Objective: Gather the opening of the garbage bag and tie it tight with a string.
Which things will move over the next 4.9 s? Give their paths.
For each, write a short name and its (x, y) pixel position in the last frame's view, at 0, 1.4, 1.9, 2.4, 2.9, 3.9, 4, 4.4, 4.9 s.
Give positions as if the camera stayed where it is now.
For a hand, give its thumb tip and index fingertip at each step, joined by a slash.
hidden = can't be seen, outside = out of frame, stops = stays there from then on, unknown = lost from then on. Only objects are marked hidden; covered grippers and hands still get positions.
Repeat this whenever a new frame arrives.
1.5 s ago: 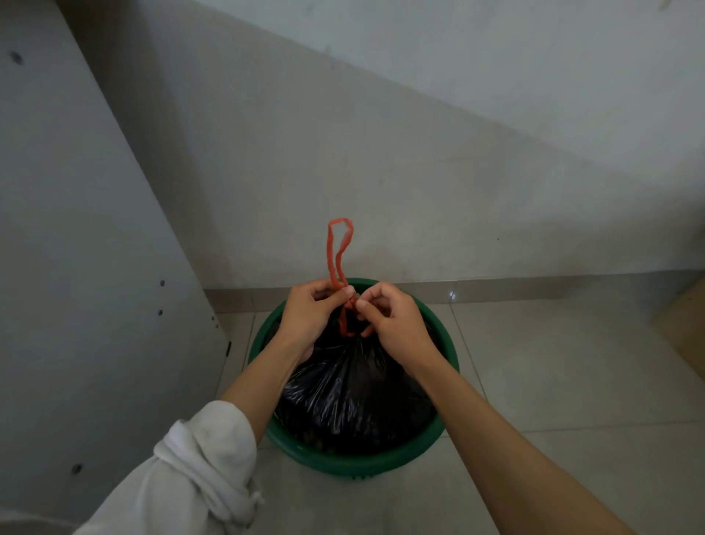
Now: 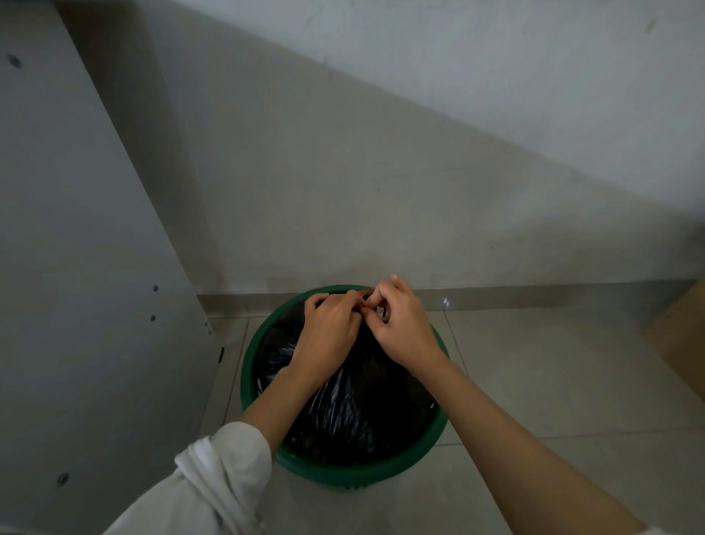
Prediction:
red drawstring: (362, 302) (360, 323) (357, 320) (359, 319) (361, 322) (351, 333) (353, 335) (333, 336) (327, 340)
green plastic trash can: (348, 458) (348, 458) (348, 458) (348, 458) (348, 458) (348, 458) (348, 458) (348, 458) (359, 476)
left hand: (352, 304)/(365, 304) (359, 326)/(368, 314) (357, 311)/(355, 314) (339, 315)/(337, 317) (352, 316)/(338, 322) (320, 334)/(317, 340) (320, 338)/(316, 343) (325, 323)/(327, 326) (268, 335)/(257, 334)
right hand: (365, 308)/(372, 313) (364, 309)/(374, 306) (364, 309)/(370, 306) (374, 312)/(376, 309) (371, 316)/(373, 313) (396, 312)/(398, 318) (398, 316)/(399, 323) (315, 372)/(330, 295) (337, 370)/(327, 330)

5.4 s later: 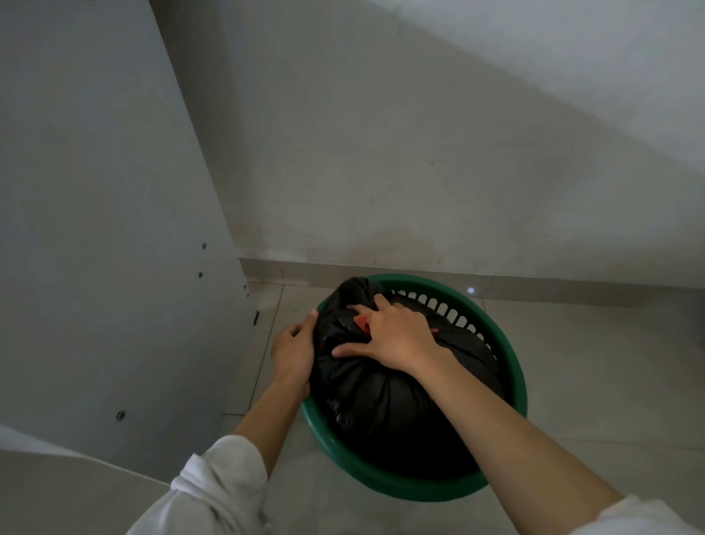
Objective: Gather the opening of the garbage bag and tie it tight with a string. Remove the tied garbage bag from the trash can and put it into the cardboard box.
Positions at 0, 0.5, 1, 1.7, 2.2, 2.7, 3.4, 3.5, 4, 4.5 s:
full black garbage bag: (397, 392) (406, 396) (415, 379) (412, 344) (422, 339) (420, 305) (427, 319) (433, 297) (434, 285) (435, 302)
red drawstring: (361, 323) (394, 325) (408, 268) (442, 251) (392, 288) (449, 196) (441, 234) (475, 195) (519, 136) (489, 106)
green plastic trash can: (408, 474) (412, 470) (425, 487) (384, 436) (369, 414) (380, 414) (384, 408) (383, 407) (379, 410) (393, 504)
left hand: (316, 310)/(325, 331) (311, 313)/(315, 334) (331, 304)/(330, 332) (304, 293)/(306, 320) (300, 293)/(309, 318) (301, 296)/(310, 319) (303, 286)/(313, 311) (293, 290)/(302, 316) (294, 305)/(303, 321) (310, 264)/(310, 277)
right hand: (332, 352)/(346, 297) (373, 326)/(371, 316) (398, 275)/(395, 259) (418, 252)/(419, 234) (391, 282)/(379, 272) (425, 196)/(430, 200) (402, 257)/(401, 246) (428, 214)/(434, 207) (481, 129)/(482, 137) (457, 118)/(470, 135)

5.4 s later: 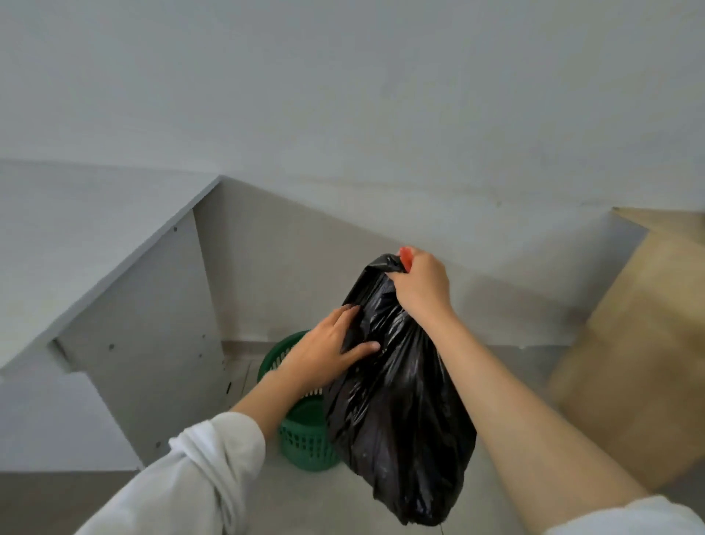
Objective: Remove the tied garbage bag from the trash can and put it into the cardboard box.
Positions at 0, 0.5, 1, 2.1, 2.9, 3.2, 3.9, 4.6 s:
full black garbage bag: (400, 392) outside hidden hidden hidden hidden outside outside
red drawstring: (405, 257) outside hidden hidden hidden hidden outside outside
left hand: (379, 341)/(359, 298) (190, 6)/(195, 34) unknown
right hand: (394, 269)/(389, 257) outside unknown

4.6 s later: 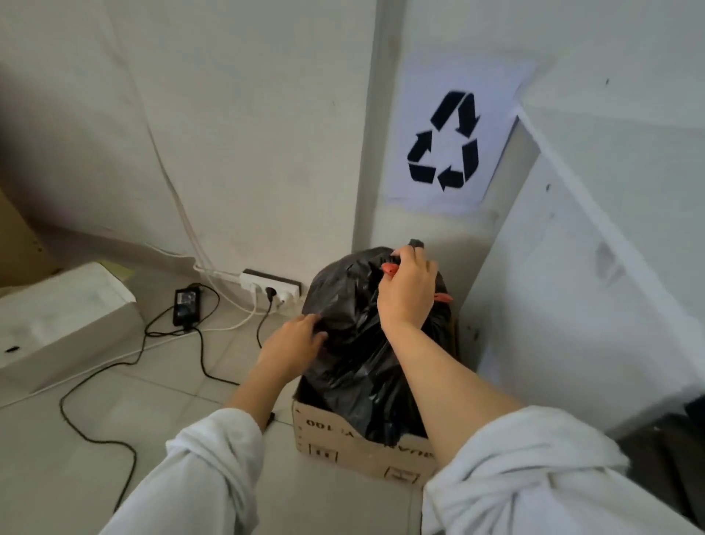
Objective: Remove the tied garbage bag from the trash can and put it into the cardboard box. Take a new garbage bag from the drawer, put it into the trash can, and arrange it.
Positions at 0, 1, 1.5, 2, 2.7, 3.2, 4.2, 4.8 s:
full black garbage bag: (358, 347) (360, 395) (341, 404) (361, 398) (355, 403) (347, 406) hidden hidden
red drawstring: (391, 270) (376, 369) (328, 399) (337, 414) (356, 414) (352, 406) hidden hidden
left hand: (324, 326)/(320, 310) (305, 373)/(306, 375) (265, 408)/(264, 398) (286, 382)/(281, 382) (284, 379)/(288, 371) (315, 200)/(321, 216) unknown
right hand: (391, 267)/(395, 255) (370, 360)/(374, 352) (317, 417)/(328, 373) (327, 420)/(332, 387) (316, 438)/(323, 417) (375, 252)/(377, 260) unknown

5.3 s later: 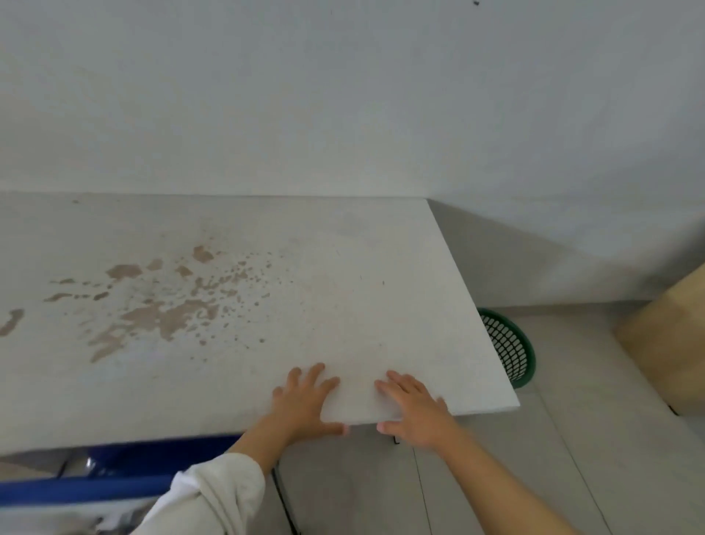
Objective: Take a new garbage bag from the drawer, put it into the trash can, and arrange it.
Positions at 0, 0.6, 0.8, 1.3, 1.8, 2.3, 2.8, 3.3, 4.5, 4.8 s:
white desk drawer: hidden (377, 419) (373, 396) (378, 412) (391, 486) (387, 476) (388, 473) (383, 465) (379, 432) (386, 416)
empty black garbage bag: hidden hidden hidden hidden (416, 443) (416, 443) (399, 483) (400, 448) (348, 482) (340, 488)
left hand: (350, 425)/(336, 373) (359, 416)/(338, 384) (355, 416)/(331, 390) (345, 420)/(336, 389) (359, 454)/(353, 440) (418, 454)/(418, 421) (395, 470)/(389, 459) (436, 451)/(411, 432) (346, 467)/(348, 456) (374, 491)/(350, 435)
right hand: (378, 419)/(377, 376) (366, 447)/(372, 426) (372, 407)/(375, 400) (380, 411)/(382, 412) (418, 481)/(426, 469) (429, 475)/(445, 453) (403, 489)/(433, 456) (425, 477)/(467, 462) (407, 461)/(449, 444) (397, 457)/(432, 426)

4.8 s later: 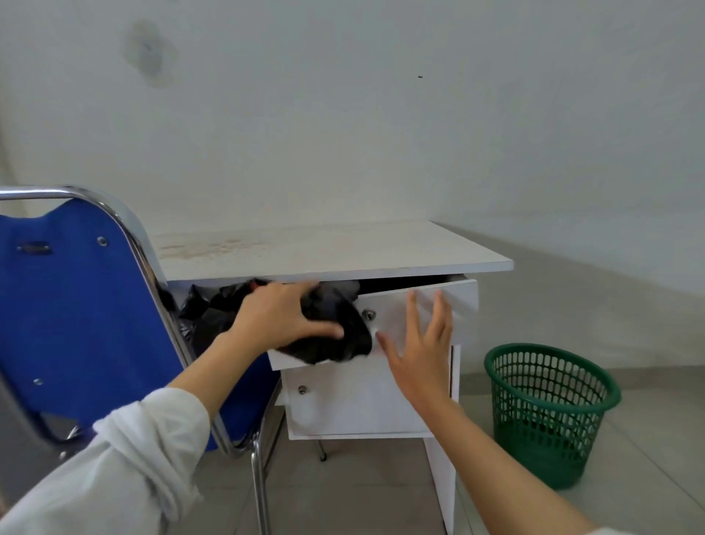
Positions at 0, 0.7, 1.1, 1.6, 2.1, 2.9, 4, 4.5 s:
white desk drawer: (377, 324) (373, 320) (372, 314) (369, 302) (365, 302) (365, 302) hidden hidden
empty black garbage bag: (303, 322) (275, 322) (286, 356) (297, 351) (374, 385) (560, 388) (559, 379) (585, 403)
left hand: (341, 325)/(319, 276) (285, 288)/(288, 300) (300, 318)/(290, 304) (302, 317)/(293, 313) (385, 336)/(389, 333) (561, 358)/(559, 351) (551, 373)/(542, 368) (569, 396)/(555, 392)
right hand: (380, 328)/(416, 290) (367, 339)/(376, 338) (364, 329)/(374, 334) (368, 309)/(368, 310) (400, 356)/(398, 343) (578, 364)/(575, 355) (571, 391)/(574, 398) (610, 441)/(617, 438)

